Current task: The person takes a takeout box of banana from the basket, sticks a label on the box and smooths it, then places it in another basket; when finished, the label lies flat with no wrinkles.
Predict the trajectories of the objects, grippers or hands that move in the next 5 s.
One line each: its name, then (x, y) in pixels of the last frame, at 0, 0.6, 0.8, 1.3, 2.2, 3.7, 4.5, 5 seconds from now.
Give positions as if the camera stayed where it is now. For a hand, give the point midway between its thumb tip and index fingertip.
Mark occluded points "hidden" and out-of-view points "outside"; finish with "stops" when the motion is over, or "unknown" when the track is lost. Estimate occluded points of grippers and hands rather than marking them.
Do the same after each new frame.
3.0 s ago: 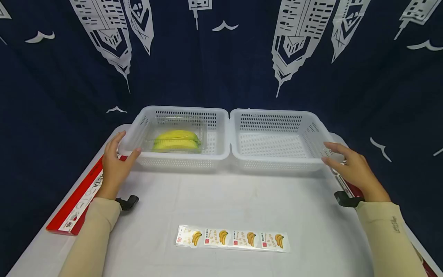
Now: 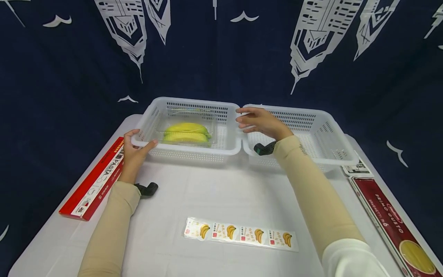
clear plastic box of bananas: (188, 129) (188, 129) (188, 129) (188, 129) (187, 130) (193, 119) (212, 124) (222, 134)
right hand: (242, 117) (230, 117) (226, 117) (219, 117) (214, 119) (223, 110) (249, 114) (262, 126)

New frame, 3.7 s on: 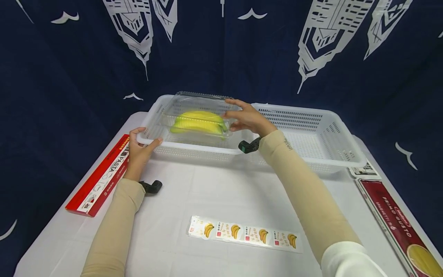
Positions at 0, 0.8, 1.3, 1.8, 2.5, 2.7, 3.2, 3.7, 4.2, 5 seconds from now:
clear plastic box of bananas: (199, 118) (218, 123) (228, 134) (237, 148) (243, 172) (245, 179) (251, 188) stops
right hand: (229, 108) (255, 113) (269, 126) (278, 140) (284, 167) (286, 173) (288, 181) (285, 181) (285, 178) (295, 174)

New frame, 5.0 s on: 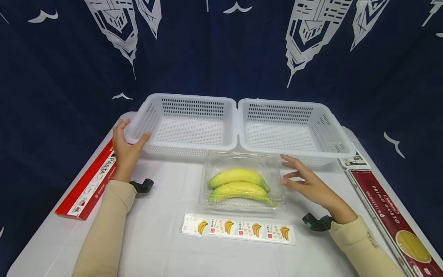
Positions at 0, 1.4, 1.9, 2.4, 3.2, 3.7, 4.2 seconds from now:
banana sticker label: (197, 225) (197, 225) (197, 225) (200, 227) (201, 229) (207, 227) (206, 229)
left hand: (143, 126) (188, 216) (185, 230) (193, 229) (197, 233) (189, 233) (194, 206)
right hand: (286, 168) (240, 231) (222, 238) (211, 233) (214, 234) (224, 228) (222, 228)

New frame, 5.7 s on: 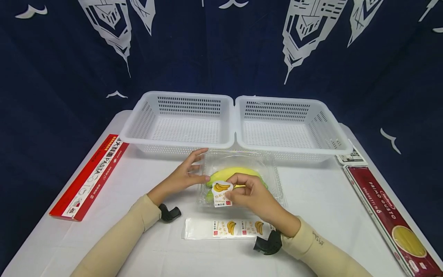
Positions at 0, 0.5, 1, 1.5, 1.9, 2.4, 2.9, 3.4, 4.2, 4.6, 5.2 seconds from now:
banana sticker label: (222, 194) (233, 179) (242, 169) stops
right hand: (230, 193) (243, 180) (250, 167) (249, 166) (248, 165) (248, 166) (245, 172) (247, 169) (302, 135) (344, 124) (374, 140)

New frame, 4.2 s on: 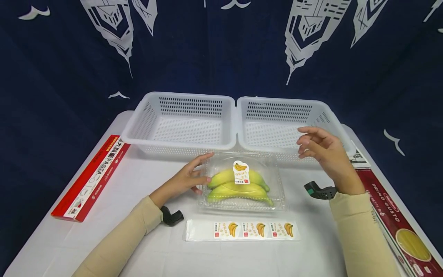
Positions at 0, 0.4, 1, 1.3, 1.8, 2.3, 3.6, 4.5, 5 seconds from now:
clear plastic box of bananas: (241, 182) (241, 182) (241, 182) (241, 182) (242, 183) (235, 185) (238, 180) (256, 135) (272, 121)
banana sticker label: (241, 172) (241, 172) (241, 172) (241, 172) (242, 173) (238, 175) (240, 167) (254, 124) (269, 111)
left hand: (217, 166) (217, 168) (218, 169) (218, 169) (217, 172) (213, 173) (208, 164) (221, 126) (237, 112)
right hand: (304, 136) (347, 125) (378, 142) (361, 144) (355, 144) (351, 144) stops

